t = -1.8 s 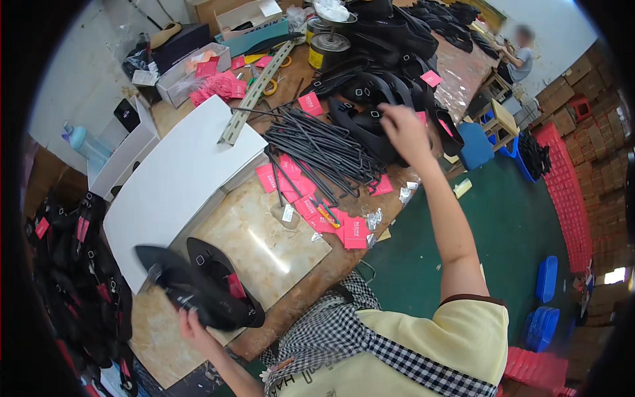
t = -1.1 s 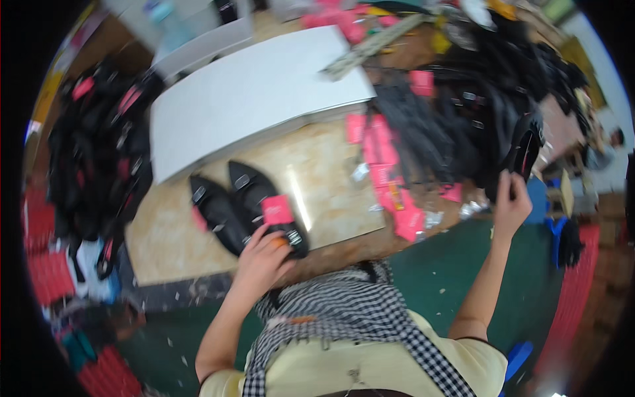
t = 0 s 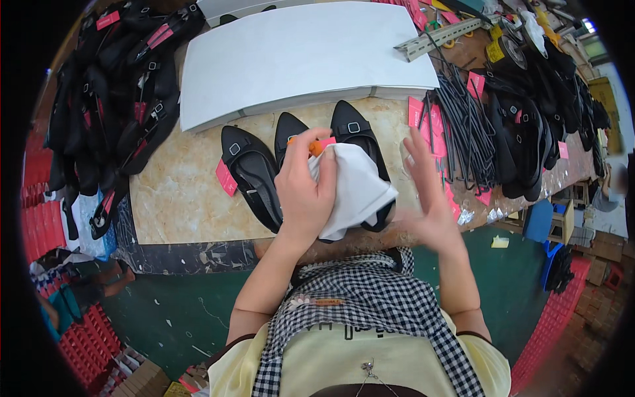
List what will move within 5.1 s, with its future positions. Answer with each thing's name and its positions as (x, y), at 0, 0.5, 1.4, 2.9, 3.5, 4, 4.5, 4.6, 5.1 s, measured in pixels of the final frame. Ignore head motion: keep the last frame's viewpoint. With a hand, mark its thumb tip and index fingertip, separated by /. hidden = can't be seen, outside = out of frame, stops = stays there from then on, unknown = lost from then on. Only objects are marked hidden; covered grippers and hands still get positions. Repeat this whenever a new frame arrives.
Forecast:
black pointed flat shoe with buckle: (363, 149) (357, 170) (389, 161) stops
white stuffing paper: (353, 187) (369, 168) (391, 142) stops
white stuffing paper: hidden hidden (302, 66) (302, 154) stops
white stuffing paper: hidden hidden hidden (310, 56) (338, 202) (274, 145) (247, 173) (247, 172) (244, 155)
left hand: (345, 165)/(342, 146) (389, 234)/(375, 228) (347, 103)/(336, 95) (317, 84)/(295, 74) (347, 208)/(343, 191) (272, 200)/(273, 194) (311, 225)/(300, 227) (309, 224)/(299, 223) (251, 198)/(246, 183)
right hand: (369, 211)/(377, 154) (361, 155)/(349, 135) (425, 160)/(442, 123) (324, 158)/(321, 127) (346, 177)/(331, 169) (270, 169)/(261, 139) (251, 180)/(238, 148) (248, 167)/(241, 138) (464, 143)/(472, 143)

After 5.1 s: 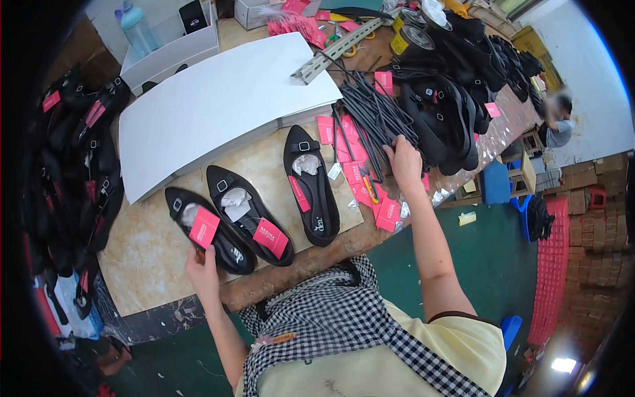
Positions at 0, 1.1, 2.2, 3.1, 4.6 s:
black pointed flat shoe with buckle: (209, 231) (201, 228) (191, 228) (162, 264) (162, 264)
black pointed flat shoe with buckle: (249, 216) (249, 216) (249, 216) (254, 215) (229, 219)
white stuffing paper: (235, 201) (235, 201) (235, 201) (237, 202) (209, 202)
white stuffing paper: (189, 214) (181, 210) (176, 211) hidden hidden
thin black shoe support stick: hidden (362, 155) (184, 223) hidden hidden
left hand: (206, 252)/(199, 239) (175, 256)/(207, 219) (183, 264)/(202, 236) (243, 228)/(223, 211) (192, 238)/(231, 221)
right hand: (384, 141)/(393, 139) (365, 157)/(365, 162) (221, 259)/(212, 237) (338, 112)/(351, 97) (391, 158)/(398, 164)

